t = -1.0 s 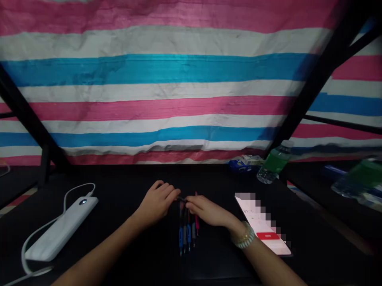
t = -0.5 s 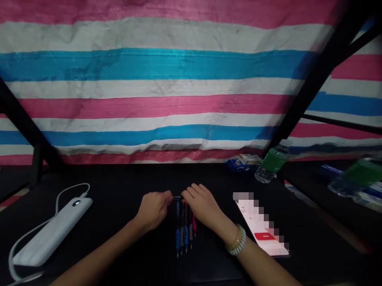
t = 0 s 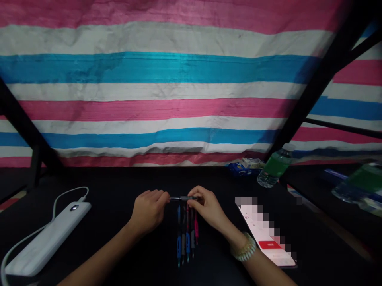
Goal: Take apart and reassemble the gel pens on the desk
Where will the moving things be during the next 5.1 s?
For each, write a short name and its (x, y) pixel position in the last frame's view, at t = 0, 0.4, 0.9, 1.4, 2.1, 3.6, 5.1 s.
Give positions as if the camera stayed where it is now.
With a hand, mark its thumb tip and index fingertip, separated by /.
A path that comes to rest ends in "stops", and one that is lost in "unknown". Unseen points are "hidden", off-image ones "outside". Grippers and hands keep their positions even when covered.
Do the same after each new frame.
black gel pen with gray grip: (177, 199) (175, 195) (177, 197) (178, 194) (175, 188) (174, 188) (172, 191)
left hand: (165, 199)/(166, 203) (165, 196)/(165, 200) (167, 195)/(172, 194) (170, 194)/(168, 194) (161, 185)/(160, 191) (160, 185)/(159, 191) (164, 189)/(164, 188)
right hand: (186, 199)/(188, 198) (189, 191)/(188, 197) (187, 198)/(189, 197) (191, 195)/(193, 193) (199, 191)/(201, 189) (202, 191)/(204, 191) (192, 193)/(191, 198)

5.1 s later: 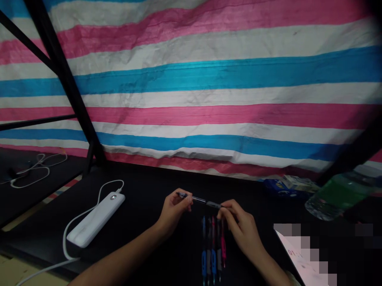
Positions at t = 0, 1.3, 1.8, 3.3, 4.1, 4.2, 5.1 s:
black gel pen with gray grip: (199, 200) (197, 210) (192, 212) (175, 216) (157, 217) (153, 221) (158, 221)
left hand: (192, 197)/(191, 196) (191, 201)/(190, 201) (191, 194)/(183, 176) (186, 195)/(181, 186) (168, 208)/(167, 194) (171, 203)/(168, 190) (168, 202)/(166, 192)
right hand: (222, 207)/(220, 212) (210, 216)/(221, 237) (219, 204)/(206, 211) (220, 204)/(212, 210) (221, 203)/(213, 209) (222, 202)/(215, 207) (227, 200)/(220, 205)

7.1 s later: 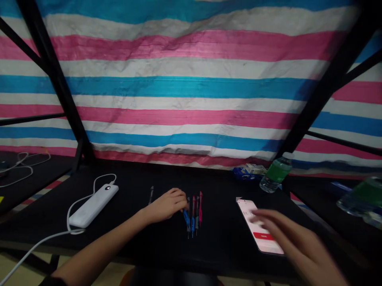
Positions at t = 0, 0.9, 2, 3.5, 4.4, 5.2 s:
blue gel pen: (186, 216) (183, 196) (185, 193) (182, 191) (186, 195) (184, 195)
left hand: (182, 205)/(188, 210) (180, 195)/(179, 199) (181, 193)/(185, 191) (176, 190)/(176, 186) (179, 195)/(179, 194) (180, 196)/(178, 195)
right hand: (256, 222)/(252, 214) (190, 196)/(188, 197) (195, 188)/(194, 197) (210, 193)/(211, 194) (200, 195)/(201, 195) (197, 194)/(195, 190)

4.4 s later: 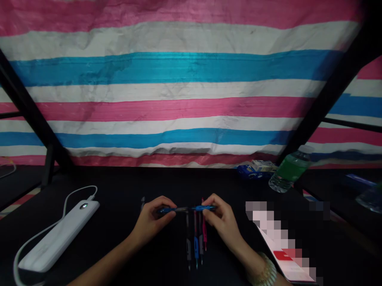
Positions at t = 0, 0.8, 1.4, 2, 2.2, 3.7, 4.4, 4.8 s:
blue gel pen: (185, 209) (180, 210) (175, 210) (171, 212) (171, 214) (140, 213) (138, 217) (141, 214)
left hand: (176, 212)/(176, 209) (176, 213)/(174, 211) (175, 211)/(172, 209) (174, 211)/(172, 209) (172, 210)/(171, 210) (155, 187)/(151, 180) (152, 196)/(151, 187) (165, 207)/(172, 196)
right hand: (203, 210)/(205, 209) (199, 208)/(196, 202) (201, 206)/(200, 217) (199, 211)/(200, 221) (196, 211)/(202, 226) (198, 214)/(194, 214) (198, 212)/(195, 211) (210, 200)/(205, 199)

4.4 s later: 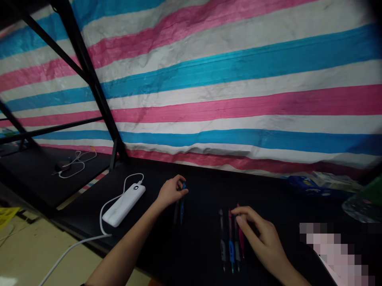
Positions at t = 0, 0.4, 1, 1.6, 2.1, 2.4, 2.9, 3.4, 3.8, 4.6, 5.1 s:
blue gel pen: (182, 204) (186, 202) (196, 196) stops
black gel pen with gray grip: (223, 240) (222, 240) (220, 241) (219, 220) (216, 215) (216, 215) (216, 213) (219, 208) (217, 202) (214, 197) (217, 200)
left hand: (186, 191)/(185, 183) (199, 203)/(206, 195) (218, 228)/(220, 232) (213, 220)/(210, 224) (209, 215)/(210, 218) (210, 214)/(211, 215) (210, 214)/(212, 214) (211, 209)/(209, 208) (207, 201)/(202, 199) (202, 197)/(196, 191) (204, 199)/(198, 194)
right hand: (237, 216)/(232, 214) (251, 207)/(244, 205) (249, 203)/(243, 205) (233, 224)/(232, 231) (236, 212)/(237, 228) (233, 216)/(232, 222) (232, 217)/(229, 214) (238, 213)/(238, 212) (246, 210)/(247, 210) (257, 211)/(260, 211) (254, 211)/(258, 211)

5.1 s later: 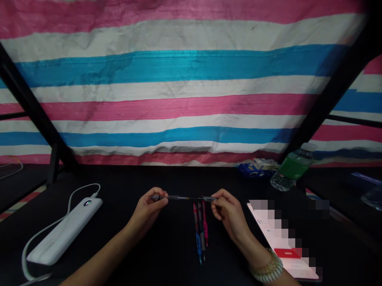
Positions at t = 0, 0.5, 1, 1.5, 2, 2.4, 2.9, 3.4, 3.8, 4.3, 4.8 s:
black gel pen with gray grip: (180, 198) (181, 205) (180, 203) (181, 206) (180, 209) (170, 203) (162, 211) (161, 210) (159, 207) (154, 204) (155, 206)
left hand: (168, 200)/(163, 196) (176, 209)/(169, 206) (174, 206)/(167, 202) (175, 208)/(169, 204) (175, 211)/(168, 208) (162, 191)/(157, 178) (162, 192)/(157, 179) (161, 191)/(157, 181) (158, 189)/(154, 177) (154, 185)/(151, 177) (161, 192)/(160, 180)
right hand: (213, 200)/(216, 200) (200, 205)/(198, 211) (200, 205)/(197, 203) (200, 206)/(199, 214) (199, 205)/(205, 224) (209, 195)/(191, 207) (211, 193)/(199, 203) (211, 192)/(200, 202) (212, 192)/(202, 202) (213, 191)/(203, 200) (214, 190)/(205, 199)

